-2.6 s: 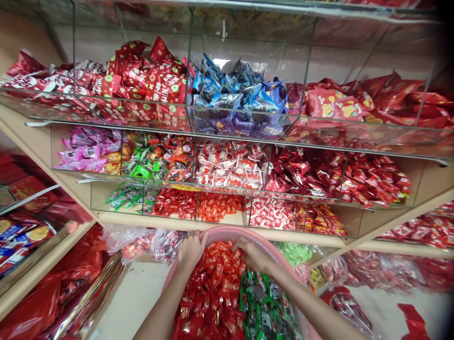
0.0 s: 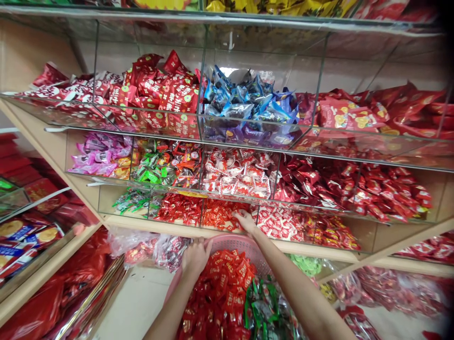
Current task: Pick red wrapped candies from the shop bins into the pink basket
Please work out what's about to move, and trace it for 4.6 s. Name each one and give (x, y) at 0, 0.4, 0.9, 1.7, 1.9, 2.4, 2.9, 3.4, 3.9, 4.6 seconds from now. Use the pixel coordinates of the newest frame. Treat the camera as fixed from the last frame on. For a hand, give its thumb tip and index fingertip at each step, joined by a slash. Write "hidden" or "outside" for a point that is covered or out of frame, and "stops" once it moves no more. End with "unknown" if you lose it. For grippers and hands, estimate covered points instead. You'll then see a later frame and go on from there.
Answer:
pink plastic basket: (237, 299) (238, 303) (239, 304) (240, 305) (240, 304) (239, 302) (239, 303) (239, 304) (239, 302) (231, 291)
handful of red wrapped candies: (236, 221) (237, 236) (237, 251) (240, 246) (241, 248) (235, 248) hidden hidden hidden hidden
right hand: (231, 213)/(234, 213) (234, 231)/(237, 229) (228, 246)/(232, 250) (236, 248)/(237, 251) (237, 251)/(239, 248) (232, 249)/(234, 246) (239, 243)/(236, 244) (239, 244)/(237, 241) (233, 250)/(229, 245) (226, 231)/(235, 217)

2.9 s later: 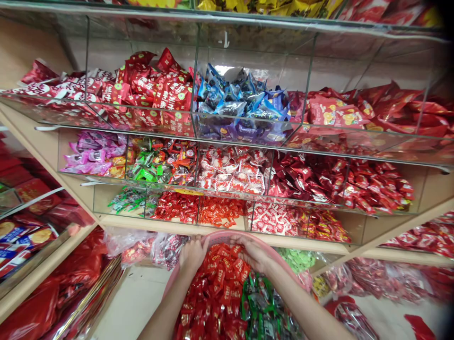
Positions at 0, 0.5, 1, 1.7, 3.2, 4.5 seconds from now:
pink plastic basket: (236, 297) (236, 297) (236, 295) (228, 285) (234, 290) (234, 293)
right hand: (235, 238)/(232, 239) (235, 240)/(233, 237) (230, 245)/(226, 241) (223, 228)/(231, 214) (229, 222)/(232, 218) (229, 244)/(230, 246)

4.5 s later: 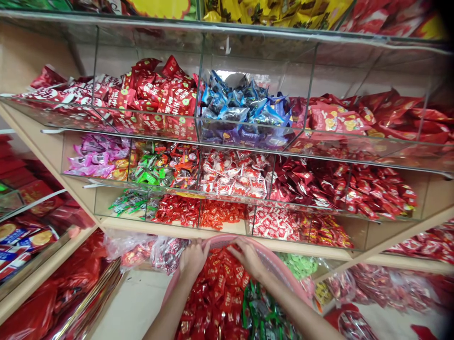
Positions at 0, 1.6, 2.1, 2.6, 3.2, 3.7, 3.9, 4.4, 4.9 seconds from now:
pink plastic basket: (236, 299) (224, 275) (228, 279) (227, 279) (224, 279) (228, 282) (228, 282) (226, 284) (229, 292)

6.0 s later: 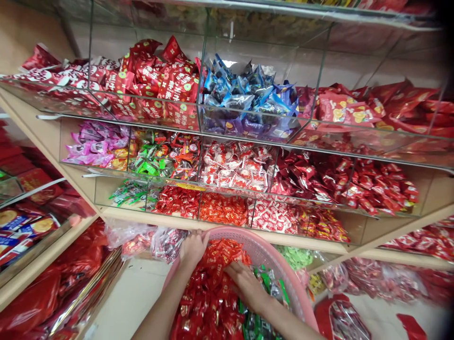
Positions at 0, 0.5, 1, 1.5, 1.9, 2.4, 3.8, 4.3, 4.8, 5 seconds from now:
left hand: (208, 233)/(201, 234) (208, 233)/(200, 234) (208, 233)/(200, 234) (208, 233)/(200, 234) (208, 233)/(200, 233) (208, 233)/(200, 234) (206, 232)/(201, 235) (201, 235)/(196, 237) stops
right hand: (232, 284)/(222, 276) (235, 245)/(237, 242) (234, 232)/(234, 234) (234, 218)/(223, 211) (232, 221)/(223, 216) (231, 204)/(229, 199) (220, 243)/(217, 240) (219, 249)/(217, 241) (228, 242)/(229, 235) (229, 239)/(228, 235)

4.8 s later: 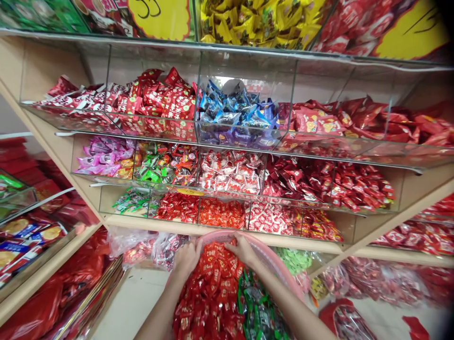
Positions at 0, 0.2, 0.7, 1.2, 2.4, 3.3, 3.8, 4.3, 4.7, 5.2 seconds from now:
pink plastic basket: (236, 296) (235, 295) (233, 291) (232, 287) (232, 290) (236, 296) (237, 297) (236, 297) (237, 295) (233, 292)
right hand: (227, 244)/(228, 238) (228, 242)/(227, 238) (234, 219)/(233, 219) (232, 220)/(231, 217) (219, 224)/(218, 218) unknown

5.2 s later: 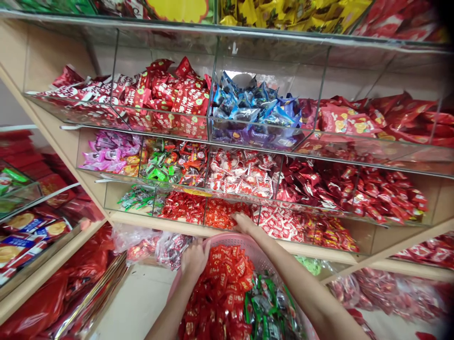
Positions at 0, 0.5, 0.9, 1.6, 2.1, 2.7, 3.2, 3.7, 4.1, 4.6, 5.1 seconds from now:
handful of red wrapped candies: hidden hidden (234, 222) (232, 221) (239, 221) (248, 263) hidden hidden hidden hidden hidden
right hand: (235, 228)/(231, 222) (239, 225)/(232, 219) (233, 226)/(230, 225) (230, 226)/(229, 228) (237, 213)/(235, 215) (245, 262)/(246, 261) (246, 253)/(246, 255) (231, 276)/(229, 282) (226, 226)/(225, 226) (205, 227)/(215, 210) (217, 222)/(214, 213)

